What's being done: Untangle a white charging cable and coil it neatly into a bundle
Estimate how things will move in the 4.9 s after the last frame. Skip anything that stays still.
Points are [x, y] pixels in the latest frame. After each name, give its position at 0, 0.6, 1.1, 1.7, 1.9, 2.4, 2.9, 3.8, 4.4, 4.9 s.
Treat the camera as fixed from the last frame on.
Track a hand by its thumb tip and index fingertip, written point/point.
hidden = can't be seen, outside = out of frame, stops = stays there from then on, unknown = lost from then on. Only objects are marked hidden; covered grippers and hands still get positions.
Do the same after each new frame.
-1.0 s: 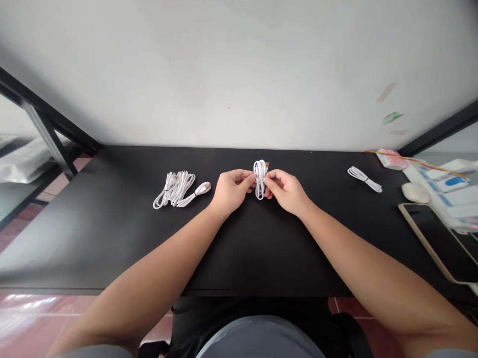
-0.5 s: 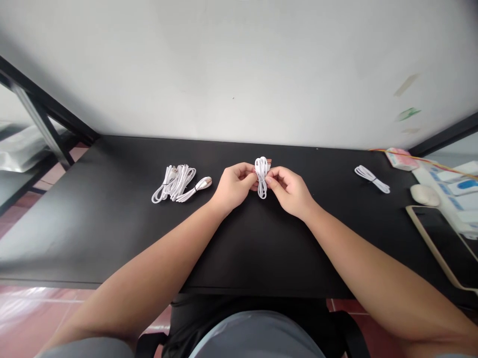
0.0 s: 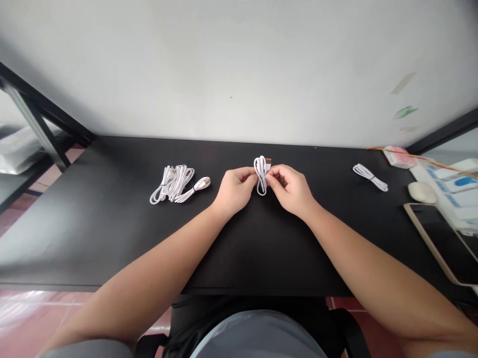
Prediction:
coiled white charging cable: [261, 175] [264, 175] [261, 174] [262, 173] [264, 174] [267, 175] [269, 180] [267, 184] [265, 186] [272, 187]
left hand: [261, 174]/[269, 173] [269, 183]/[277, 174] [267, 181]/[272, 175] [267, 180]/[272, 175] [267, 179]/[273, 174] [268, 182]/[276, 180] [271, 188]/[277, 179] [264, 179]/[264, 180] stops
right hand: [267, 178]/[267, 180] [267, 176]/[268, 180] [266, 178]/[266, 181] [264, 176]/[265, 174] [262, 175]/[271, 168] [265, 173]/[265, 170] [266, 174]/[271, 176] [267, 172]/[269, 177] [272, 169]/[268, 177] [279, 169]/[275, 178]

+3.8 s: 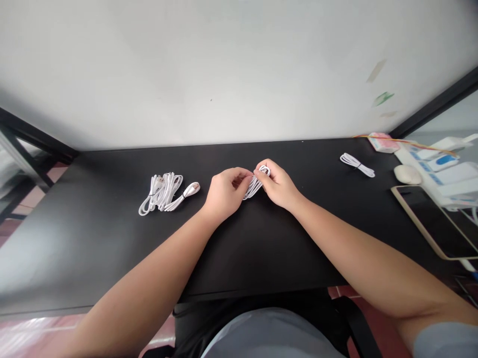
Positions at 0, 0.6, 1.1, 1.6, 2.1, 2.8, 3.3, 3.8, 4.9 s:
coiled white charging cable: [256, 183] [254, 185] [259, 185] [258, 188] [256, 189] [258, 184] [258, 182] [257, 181] [245, 174]
left hand: [252, 178]/[253, 179] [253, 179]/[249, 180] [254, 181]/[250, 180] [258, 181]/[255, 181] [258, 183]/[255, 183] [261, 186]/[259, 178] [261, 184]/[254, 181] [264, 190]/[259, 180] [252, 178]/[245, 174]
right hand: [255, 171]/[257, 175] [258, 168]/[256, 175] [264, 167]/[262, 176] [259, 172]/[262, 179] [259, 172]/[261, 179] [260, 168]/[262, 175] [257, 166]/[261, 174] [259, 165]/[263, 173] [253, 180]/[252, 181]

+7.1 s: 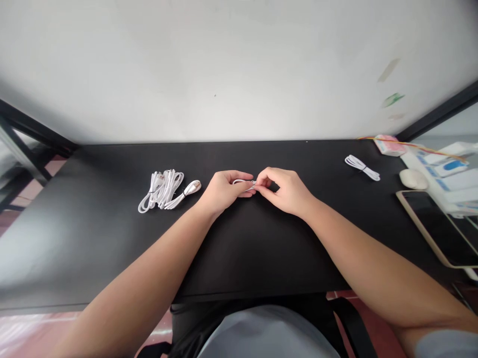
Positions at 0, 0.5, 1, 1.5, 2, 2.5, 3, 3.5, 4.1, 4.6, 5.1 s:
coiled white charging cable: [250, 184] [250, 185] [250, 183] [251, 184] [250, 184] [252, 174] [253, 175] [253, 175] [251, 174] [251, 180] [253, 182]
left hand: [258, 183]/[254, 180] [256, 184]/[254, 184] [257, 183]/[254, 179] [257, 180]/[254, 181] [254, 183]/[255, 183] [258, 174]/[253, 171] [253, 173]/[252, 174] [254, 175]/[252, 173] [254, 179]/[251, 173] [259, 182]/[257, 178] [260, 182]/[257, 179]
right hand: [260, 187]/[261, 189] [260, 188]/[261, 189] [259, 186]/[259, 185] [259, 184]/[257, 188] [258, 183]/[258, 187] [258, 178]/[254, 178] [259, 178]/[255, 180] [258, 179]/[253, 182] [257, 181]/[251, 182] [257, 182]/[252, 181] [257, 183]/[257, 185]

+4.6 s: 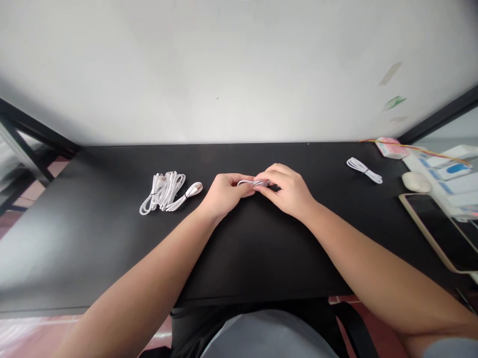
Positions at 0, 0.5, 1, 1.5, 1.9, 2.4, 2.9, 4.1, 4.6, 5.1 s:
left hand: [260, 184]/[259, 181] [262, 185]/[259, 181] [262, 181]/[260, 176] [258, 180]/[256, 174] [259, 179]/[255, 172] [257, 178]/[257, 172] [256, 182]/[257, 178] [257, 180]/[254, 176] [256, 177]/[254, 174] [256, 176]/[251, 173]

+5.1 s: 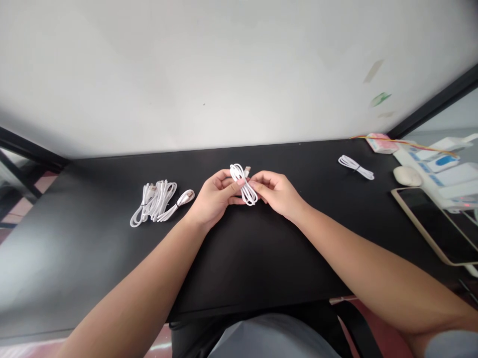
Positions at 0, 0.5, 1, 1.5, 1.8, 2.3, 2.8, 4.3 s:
left hand: [246, 181]/[242, 177] [249, 183]/[244, 177] [252, 185]/[245, 179] [251, 181]/[244, 183] [249, 182]/[242, 182] [243, 175]/[238, 176] [244, 180]/[237, 180] [251, 192]/[246, 188]
right hand: [248, 182]/[249, 188] [248, 182]/[250, 186] [248, 184]/[250, 188] [248, 186]/[248, 191] [248, 186]/[248, 189] [251, 191]/[245, 184] [249, 189]/[244, 180] [252, 190]/[250, 196]

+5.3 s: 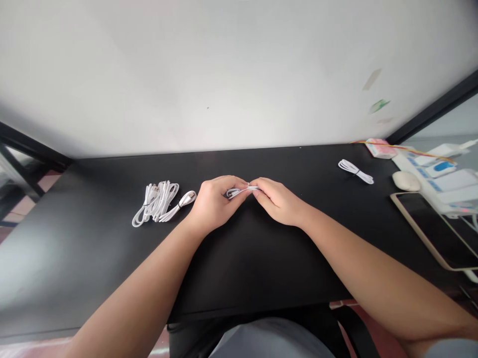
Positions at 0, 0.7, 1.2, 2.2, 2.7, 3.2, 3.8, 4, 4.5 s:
coiled white charging cable: [246, 190] [248, 189] [247, 191] [249, 192] [250, 202] [253, 206] [252, 200] [251, 198] [247, 192]
left hand: [255, 194]/[250, 190] [255, 192]/[238, 183] [252, 194]/[234, 186] [254, 194]/[233, 185] [254, 204]/[233, 191] [255, 207]/[236, 194] [256, 201]/[236, 190] [257, 199]/[236, 189] [252, 193]/[230, 186]
right hand: [255, 191]/[246, 193] [254, 188]/[252, 188] [253, 190]/[252, 190] [256, 192]/[254, 194] [257, 200]/[251, 197] [260, 204]/[255, 203] [259, 197]/[258, 201] [258, 193]/[258, 199] [258, 193]/[252, 194]

